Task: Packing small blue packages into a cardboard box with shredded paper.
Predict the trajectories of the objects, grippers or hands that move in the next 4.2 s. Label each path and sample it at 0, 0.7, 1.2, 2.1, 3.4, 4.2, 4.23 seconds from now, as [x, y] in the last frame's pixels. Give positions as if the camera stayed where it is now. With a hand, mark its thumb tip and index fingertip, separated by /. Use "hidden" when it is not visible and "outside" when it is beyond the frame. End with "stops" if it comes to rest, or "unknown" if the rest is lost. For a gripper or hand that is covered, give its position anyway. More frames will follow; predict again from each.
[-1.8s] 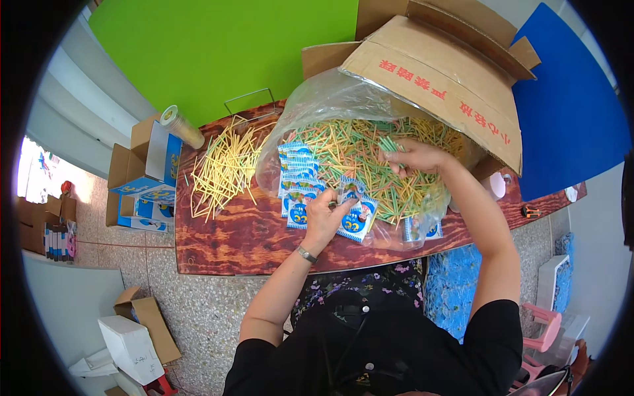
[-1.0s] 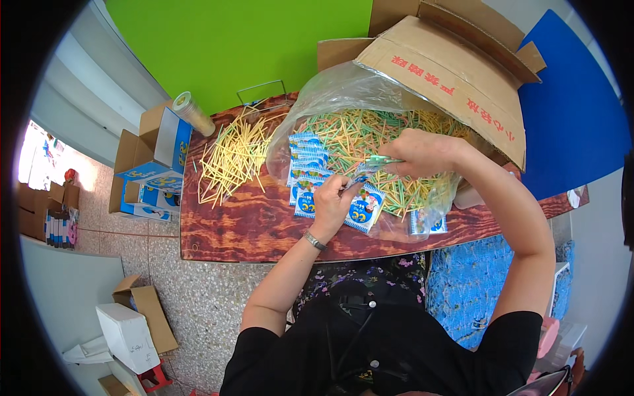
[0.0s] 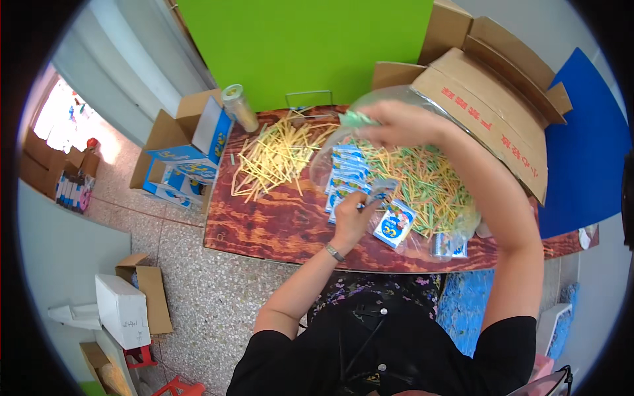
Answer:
bunch of green candy sticks: [357, 121] [403, 183] [405, 190] [414, 187] [401, 180] hidden hidden
small blue candy packet: [381, 192] [386, 193] [389, 197] [392, 203] [395, 192] stops
left hand: [378, 203]/[369, 202] [384, 201]/[372, 202] [389, 203]/[383, 202] [394, 206]/[387, 200] [398, 197]/[396, 201] [399, 199]/[396, 193] [401, 199]/[398, 191]
right hand: [361, 135]/[359, 132] [412, 194]/[396, 168] [420, 200]/[402, 177] [428, 195]/[404, 173] [419, 177]/[388, 158] [423, 191]/[407, 169] [422, 192]/[406, 167]

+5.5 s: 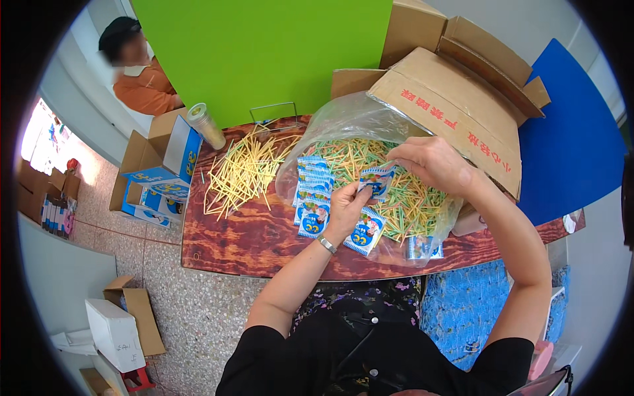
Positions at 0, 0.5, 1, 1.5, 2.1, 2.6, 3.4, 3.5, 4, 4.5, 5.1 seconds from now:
small blue candy packet: [375, 182] [366, 190] [313, 220] [318, 216] hidden hidden hidden hidden hidden hidden hidden
stack of filled blue packets: [313, 192] [313, 192] [313, 192] [313, 193] [311, 220] [305, 225] [315, 243] [354, 255] [484, 352] [471, 351] hidden
left hand: [370, 189]/[376, 184] [353, 188]/[365, 188] [315, 229]/[306, 214] [314, 222]/[304, 212] [315, 230]/[307, 207] [309, 241]/[299, 209] [309, 253]/[305, 215] [336, 262]/[337, 210] [439, 321]/[479, 296] [414, 305]/[432, 285] [413, 304]/[430, 282]
right hand: [403, 164]/[395, 158] [373, 193]/[356, 157] [314, 205]/[307, 195] [316, 162]/[313, 158] [331, 233]/[316, 198] [321, 241]/[313, 200] [306, 253]/[313, 217] [332, 267]/[348, 228] [462, 351]/[479, 347] [459, 344]/[468, 347] [456, 346]/[480, 350]

